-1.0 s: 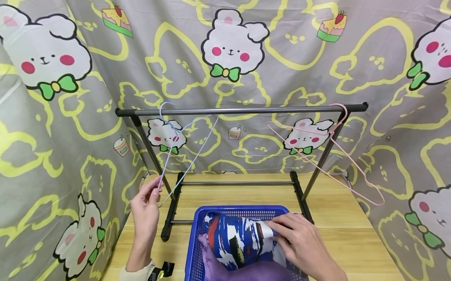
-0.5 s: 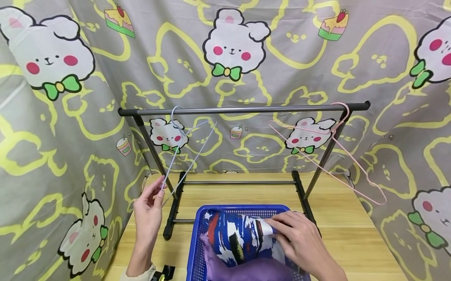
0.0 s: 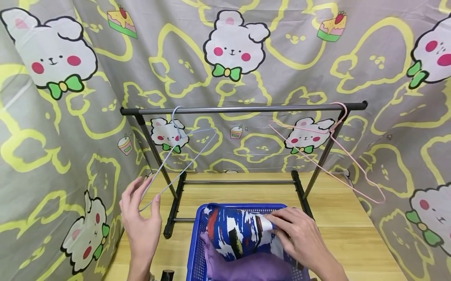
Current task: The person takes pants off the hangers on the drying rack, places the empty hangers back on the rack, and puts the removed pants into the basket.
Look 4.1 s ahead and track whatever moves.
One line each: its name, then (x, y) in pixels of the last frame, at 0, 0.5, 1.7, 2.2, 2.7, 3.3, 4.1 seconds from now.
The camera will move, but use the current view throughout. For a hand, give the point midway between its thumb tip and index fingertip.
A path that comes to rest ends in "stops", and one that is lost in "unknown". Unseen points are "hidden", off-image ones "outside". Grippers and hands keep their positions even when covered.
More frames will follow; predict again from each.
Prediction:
blue, white and red patterned pants: (238, 233) (238, 233) (246, 234) (247, 235) (245, 226) (245, 233) (244, 244)
left hand: (155, 189) (177, 201) (242, 232) (234, 229) (234, 228) (235, 243) (239, 252)
right hand: (270, 224) (268, 222) (266, 225) (262, 232) (267, 227) (263, 239) (257, 254)

